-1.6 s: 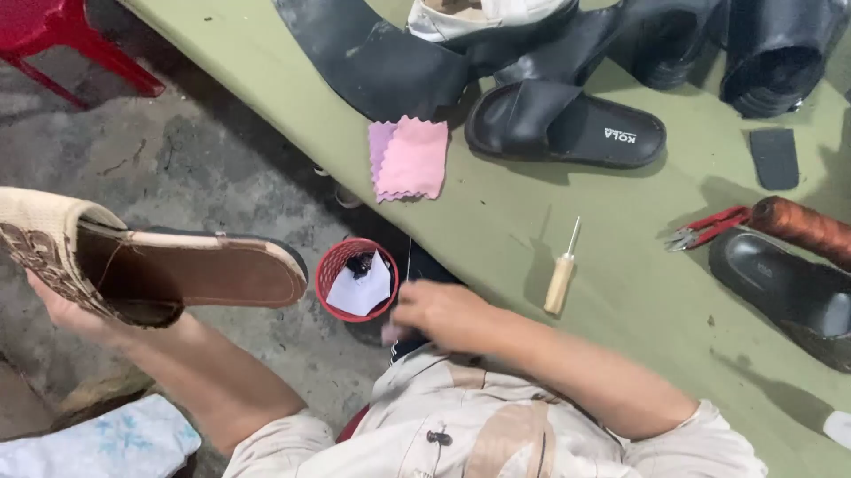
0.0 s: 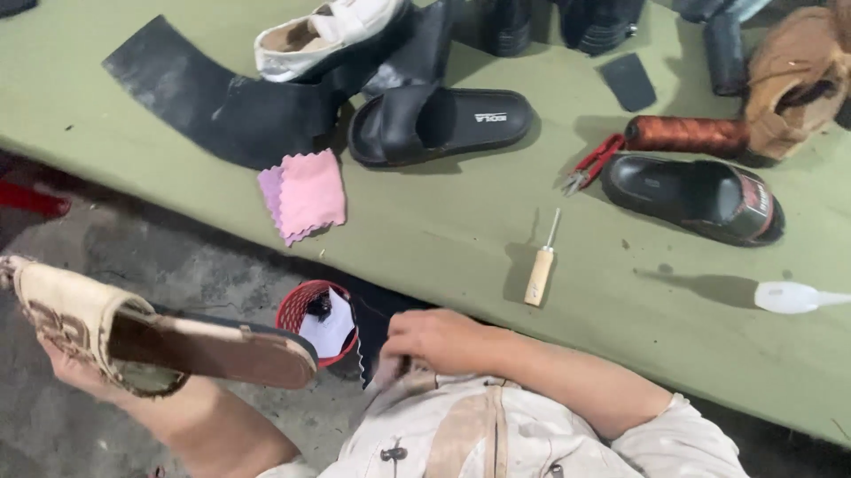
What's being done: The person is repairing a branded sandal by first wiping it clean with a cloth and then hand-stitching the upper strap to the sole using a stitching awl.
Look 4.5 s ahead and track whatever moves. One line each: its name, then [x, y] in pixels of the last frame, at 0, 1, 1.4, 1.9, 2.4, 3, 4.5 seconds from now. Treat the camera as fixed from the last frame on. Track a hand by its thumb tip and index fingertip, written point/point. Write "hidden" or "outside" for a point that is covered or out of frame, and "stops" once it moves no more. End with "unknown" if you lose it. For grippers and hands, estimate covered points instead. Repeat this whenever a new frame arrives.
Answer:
beige woven sandal with brown logo: [153, 339] [357, 247] [324, 277] [56, 431] [84, 424] [167, 370] [452, 259]
mauve wiping cloth: [388, 369] [631, 278] [666, 403] [404, 309] [296, 326] [369, 347] [673, 308]
left hand: [70, 309]/[38, 296] [285, 179]/[305, 170] [272, 205]/[290, 204] [30, 343]/[22, 331] outside/[4, 344] [52, 328]/[73, 312] [413, 196]/[416, 198]
right hand: [411, 359]/[390, 364] [673, 297]/[636, 281] [684, 379]/[656, 383] [437, 296]/[414, 286] [320, 325]/[291, 325] [397, 331]/[369, 335] [708, 311]/[691, 255]

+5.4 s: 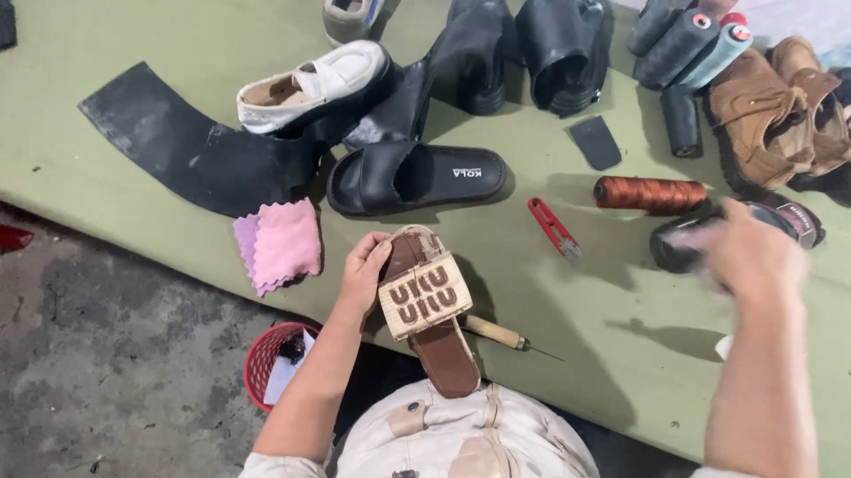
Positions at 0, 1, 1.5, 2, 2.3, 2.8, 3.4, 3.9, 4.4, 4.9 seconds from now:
mauve wiping cloth: [698, 243] [571, 260] [599, 191] [614, 178] [665, 137] [597, 138] [524, 129] [618, 251] [576, 209] [594, 218]
red thread snips: [553, 227] [554, 242] [570, 280] stops
small black rubber patch: [596, 142] [596, 142] [593, 136] [598, 135] [664, 90] [665, 107] stops
right hand: [685, 248]/[724, 206] [566, 257]/[593, 246] [588, 160]/[620, 154] [596, 157]/[622, 153] [665, 111]/[695, 97] [586, 171]/[582, 148] [535, 149]/[520, 140] [656, 240]/[626, 252] [587, 209]/[582, 212] [614, 222]/[603, 222]

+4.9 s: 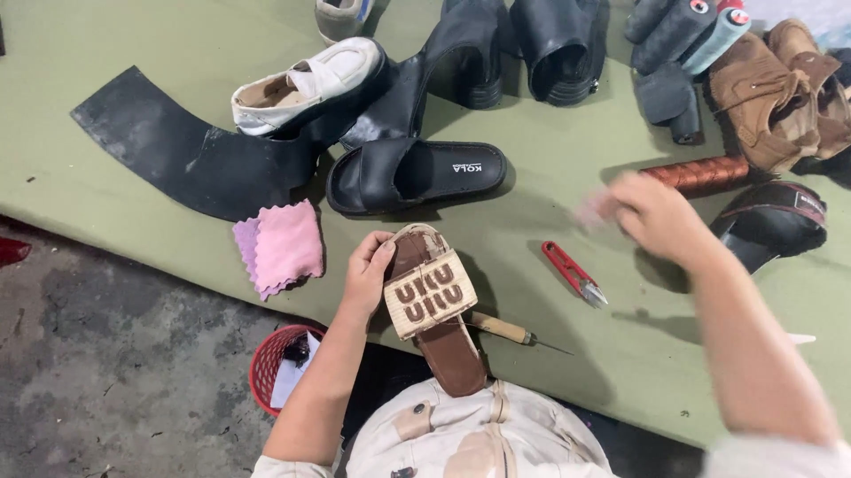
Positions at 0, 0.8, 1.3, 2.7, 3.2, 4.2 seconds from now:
beige woven sandal with brown logo: [432, 305] [433, 308] [431, 310] [432, 307] [430, 307] [427, 236]
mauve wiping cloth: [596, 211] [683, 476] [598, 239] [679, 378] [595, 245] [609, 324]
left hand: [395, 241]/[404, 241] [393, 246]/[398, 249] [390, 247]/[394, 250] [390, 247]/[395, 248] [389, 246]/[394, 248] [346, 226]/[354, 231]
right hand: [616, 214]/[605, 215] [691, 443]/[685, 463] [625, 257]/[605, 248] [698, 394]/[682, 402] [636, 264]/[597, 239] [628, 343]/[607, 320]

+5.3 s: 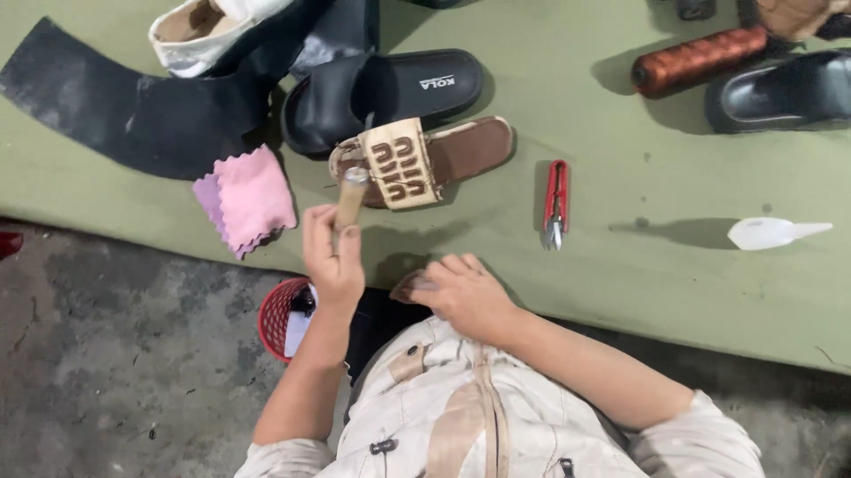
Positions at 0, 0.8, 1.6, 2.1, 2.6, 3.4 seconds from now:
mauve wiping cloth: [412, 285] [667, 265] [735, 280] [655, 172] [753, 216] [669, 164]
wooden-handled stitching awl: [352, 193] [484, 243] stops
white plastic glue bottle: [769, 234] [769, 234] [767, 229] [669, 111] [661, 111] [661, 111]
left hand: [350, 226]/[353, 216] [463, 259]/[453, 249] [463, 258]/[453, 251] [464, 257]/[456, 248] [466, 257]/[458, 241] [465, 255]/[458, 239]
right hand: [429, 295]/[420, 295] [688, 287]/[670, 273] [743, 239]/[767, 227] [653, 133]/[679, 104] [749, 232]/[765, 228] [689, 167]/[688, 157]

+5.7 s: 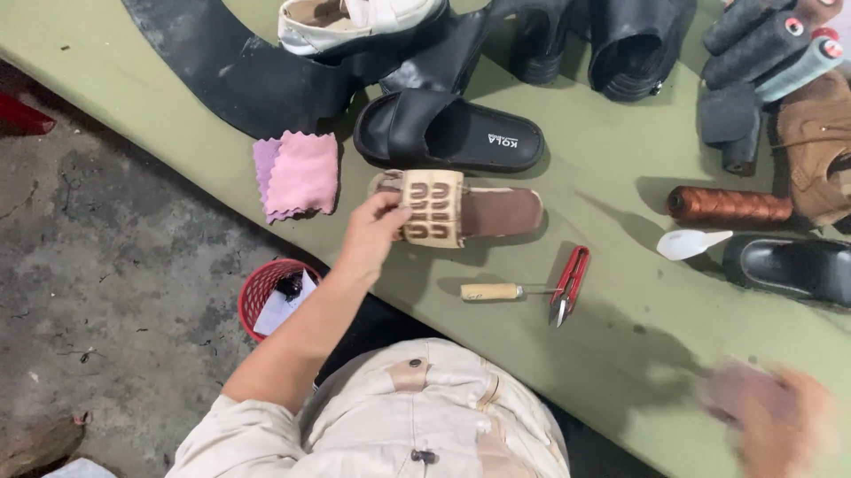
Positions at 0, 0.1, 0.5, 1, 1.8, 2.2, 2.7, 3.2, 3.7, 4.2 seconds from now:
beige woven sandal with brown logo: [452, 208] [431, 209] [319, 232] [533, 308] [540, 303] stops
mauve wiping cloth: [738, 394] [623, 333] [639, 350] [658, 372] [635, 256] [581, 157] [287, 350] [398, 177] [436, 188] hidden
wooden-handled stitching awl: [499, 291] [499, 291] [495, 289] [632, 304] [620, 305] stops
black KOLA slide sandal: [449, 133] [449, 133] [449, 133] [449, 133] [458, 135] [403, 74] [7, 165] outside [61, 179] [505, 130]
left hand: [406, 210]/[409, 202] [378, 213]/[379, 204] [252, 223]/[249, 219] [510, 265]/[513, 267] [449, 136]/[401, 93] [329, 111]/[302, 86] outside outside [36, 267]/outside [461, 165]/[431, 142]
right hand: [729, 420]/[738, 373] [620, 334]/[621, 323] [519, 291]/[532, 295] [648, 324]/[660, 307] [660, 263]/[688, 228] [587, 139]/[603, 123] [306, 327]/[304, 329] [384, 219]/[395, 193] [428, 229]/[422, 198] [360, 353]/[369, 350]

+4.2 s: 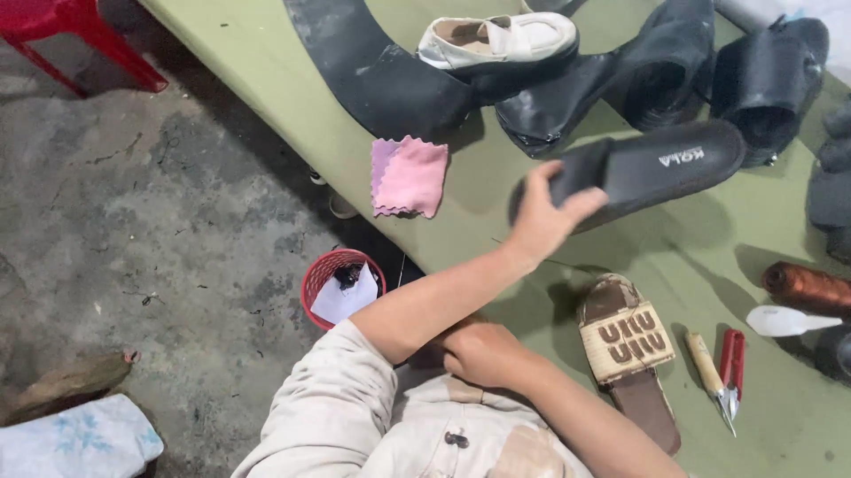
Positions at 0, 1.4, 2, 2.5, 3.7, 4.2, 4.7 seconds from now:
mauve wiping cloth: hidden [406, 162] [518, 171] hidden [518, 191] stops
black KOLA slide sandal: [628, 173] [610, 193] stops
pink and lilac cloths: [408, 177] [256, 148] [461, 174] stops
left hand: [594, 199]/[554, 170] [237, 156]/[209, 165] [567, 65]/[581, 28] outside [741, 377]/[779, 426] outside [612, 311]/[601, 294]
right hand: [441, 355]/[448, 354] [421, 186]/[413, 162] [523, 226]/[510, 171] [463, 309]/[419, 287] [823, 259]/[820, 188] [666, 242]/[682, 229] [627, 347]/[641, 337]

